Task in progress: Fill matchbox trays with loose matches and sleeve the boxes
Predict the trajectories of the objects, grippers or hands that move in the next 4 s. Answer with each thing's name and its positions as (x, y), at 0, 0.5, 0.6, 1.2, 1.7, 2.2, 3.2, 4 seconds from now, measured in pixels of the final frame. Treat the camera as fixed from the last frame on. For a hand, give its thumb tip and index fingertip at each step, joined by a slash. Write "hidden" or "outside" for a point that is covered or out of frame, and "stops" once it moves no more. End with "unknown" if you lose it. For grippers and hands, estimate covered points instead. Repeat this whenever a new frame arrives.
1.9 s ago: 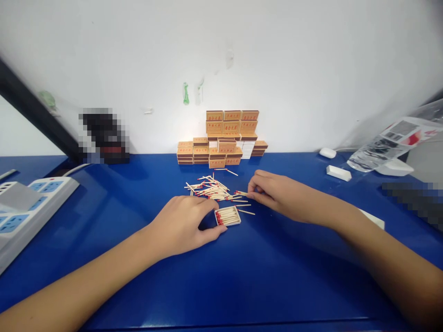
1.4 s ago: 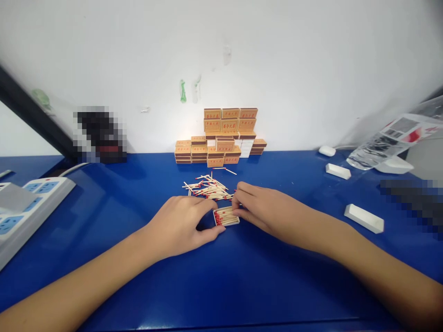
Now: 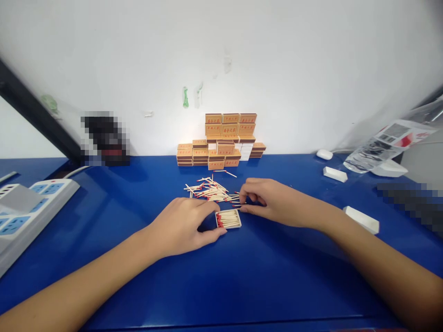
white matchbox tray full of matches: (228, 219) (231, 220) (233, 221) (230, 220) (229, 217) (231, 218) (247, 191) (244, 188)
white matchbox tray: (361, 219) (361, 219) (366, 218) (300, 189) stops
orange matchbox sleeve: (259, 145) (259, 145) (259, 145) (259, 145) (266, 143) (225, 192) (219, 192) (223, 189)
left hand: (221, 229)/(218, 214) (224, 228)/(220, 215) (225, 229)/(222, 216) (224, 229)/(221, 215) (223, 224)/(219, 207) (220, 205)/(220, 184) (215, 204)/(220, 186) (219, 198)/(226, 184)
right hand: (244, 207)/(248, 206) (337, 203)/(341, 194) (356, 220)/(362, 206) (292, 186)/(297, 182) (267, 140)/(270, 144) (233, 189)/(241, 199) (250, 201)/(241, 188) (244, 198)/(239, 185)

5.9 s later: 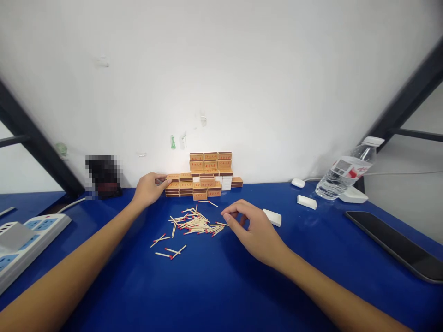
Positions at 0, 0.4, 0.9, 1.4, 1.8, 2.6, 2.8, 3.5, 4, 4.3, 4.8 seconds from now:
white matchbox tray: (273, 218) (271, 218) (217, 251) (212, 259) (210, 253) (208, 247) (208, 248) (208, 248) (208, 250) stops
small bunch of matches: hidden hidden hidden (208, 232) (216, 232) (207, 247) (210, 249) (208, 252) hidden hidden hidden
red-tipped match: hidden hidden hidden hidden (210, 223) (210, 223) (210, 223) (210, 223) (214, 224) (214, 227) (213, 232)
left hand: (173, 179)/(168, 179) (170, 190)/(167, 187) (202, 254)/(204, 235) (205, 273)/(204, 253) (205, 264)/(201, 253) (205, 258)/(200, 248) (204, 258)/(200, 248) (207, 260)/(200, 248) (208, 261)/(200, 248) (207, 264)/(203, 249) (209, 265)/(202, 249)
right hand: (225, 214)/(222, 219) (264, 216)/(267, 206) (219, 266)/(214, 251) (213, 233)/(213, 231) (221, 228)/(224, 233) (221, 240)/(223, 241) (222, 246)/(227, 253) (217, 247)/(214, 252) (224, 226)/(224, 226) (224, 224)/(225, 229) (225, 232)/(226, 238)

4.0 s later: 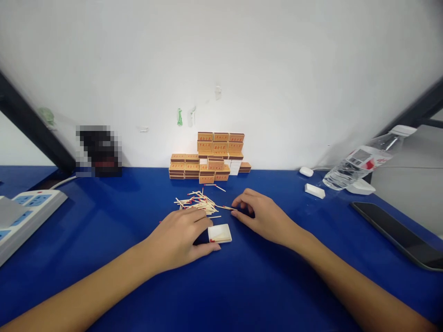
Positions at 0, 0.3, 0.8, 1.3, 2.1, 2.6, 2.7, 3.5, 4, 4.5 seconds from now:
white matchbox tray: (219, 233) (220, 237) (222, 236) (222, 237) (221, 240) (219, 237) (219, 238) (209, 222) (194, 204) (186, 201)
red-tipped match: (226, 207) (225, 211) (227, 216) (222, 242) hidden hidden hidden hidden hidden hidden
red-tipped match: hidden hidden hidden hidden (233, 219) (222, 222) (219, 236) hidden hidden hidden
left hand: (219, 244)/(210, 231) (218, 247)/(212, 232) (220, 248)/(211, 232) (222, 251)/(212, 235) (222, 256)/(207, 238) (220, 251)/(209, 235) (218, 248)/(208, 234) (207, 230)/(203, 215) (195, 210)/(186, 202) (187, 204)/(180, 196)
right hand: (234, 211)/(234, 210) (234, 208)/(234, 213) (237, 217)/(237, 222) (227, 235)/(227, 239) (240, 215)/(227, 217) (231, 221)/(234, 225) (227, 228)/(228, 231) (221, 213)/(222, 217) (214, 215)/(214, 219) (192, 231)/(192, 235)

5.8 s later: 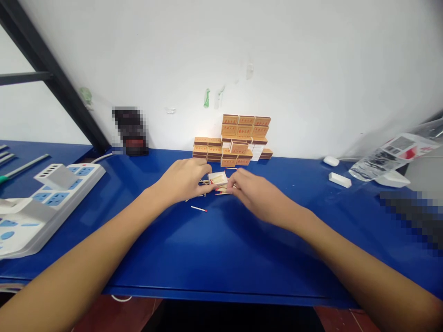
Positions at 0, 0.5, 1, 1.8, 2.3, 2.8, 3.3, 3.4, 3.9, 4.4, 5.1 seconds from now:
white matchbox tray: (218, 179) (220, 175) (217, 173) (220, 174) (209, 165) (210, 164) (210, 162) (211, 164) (228, 186) (241, 203) (242, 206)
red-tipped match: (199, 208) (199, 208) (221, 214) (222, 175) hidden hidden hidden hidden hidden hidden hidden
small bunch of matches: hidden hidden (194, 196) (194, 196) (192, 200) (192, 205) (200, 206) (204, 202) (240, 207) (243, 202) hidden
left hand: (215, 186)/(206, 179) (215, 180)/(210, 173) (214, 179)/(206, 171) (216, 182)/(209, 174) (205, 172)/(199, 163) (206, 171)/(198, 163) (206, 169)/(199, 161) (207, 171)/(199, 162) (226, 194)/(219, 184) (237, 210)/(235, 197) (239, 214)/(230, 204)
right hand: (229, 188)/(230, 191) (213, 196)/(214, 198) (224, 200)/(219, 202) (230, 178)/(228, 184) (198, 198)/(202, 201) (198, 199)/(205, 209) (197, 199)/(206, 201) (203, 205)/(210, 209) (244, 205)/(248, 209) (252, 190)/(253, 194) (250, 190)/(251, 195)

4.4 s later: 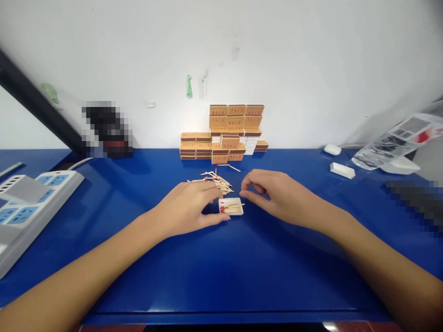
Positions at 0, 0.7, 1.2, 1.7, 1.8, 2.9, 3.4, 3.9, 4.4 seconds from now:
white matchbox tray: (231, 207) (233, 210) (233, 211) (231, 211) (232, 212) (233, 212) (231, 208) (229, 212) (235, 219)
red-tipped match: (234, 168) (234, 168) (224, 165) (221, 166) (222, 167) (227, 176) (230, 207) hidden hidden
left hand: (227, 216)/(224, 200) (229, 220)/(219, 208) (228, 221)/(222, 209) (228, 221)/(221, 208) (228, 221)/(220, 209) (228, 222)/(218, 211) (227, 219)/(220, 206) (228, 221)/(221, 209) (232, 232)/(220, 218)
right hand: (242, 192)/(245, 196) (241, 192)/(243, 196) (233, 166)/(234, 168) (227, 166)/(226, 166) (227, 166)/(227, 165) (234, 175)/(234, 177) (233, 187)/(235, 190) (229, 212)/(233, 217) (229, 186)/(231, 184)

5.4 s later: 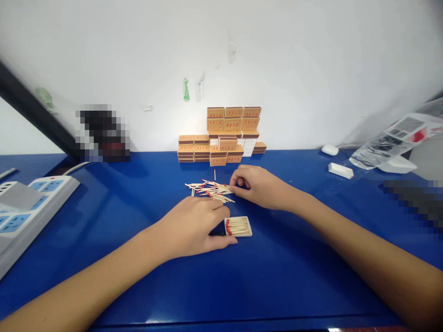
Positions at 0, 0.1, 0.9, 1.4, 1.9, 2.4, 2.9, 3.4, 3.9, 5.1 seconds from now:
white matchbox tray: (238, 226) (237, 225) (232, 215) stops
small bunch of matches: (224, 187) (232, 189) (231, 212) hidden hidden hidden hidden hidden hidden hidden
red-tipped match: hidden hidden hidden (240, 194) (230, 209) hidden hidden hidden hidden hidden
small bunch of matches: hidden hidden hidden hidden hidden hidden (248, 191) (248, 190) (247, 193) (232, 210)
left hand: (234, 239)/(222, 225) (234, 239)/(222, 225) (227, 224)/(222, 213) (227, 224)/(222, 212) (227, 223)/(221, 212) (227, 222)/(225, 209) (227, 223)/(222, 210) stops
right hand: (232, 188)/(235, 191) (241, 189)/(243, 192) (235, 205)/(237, 208) (247, 194)/(249, 199) (239, 209)/(240, 214) (236, 205)/(236, 209) (264, 198)/(267, 202) (251, 194)/(254, 191) (253, 193)/(258, 198) (242, 207)/(246, 211)

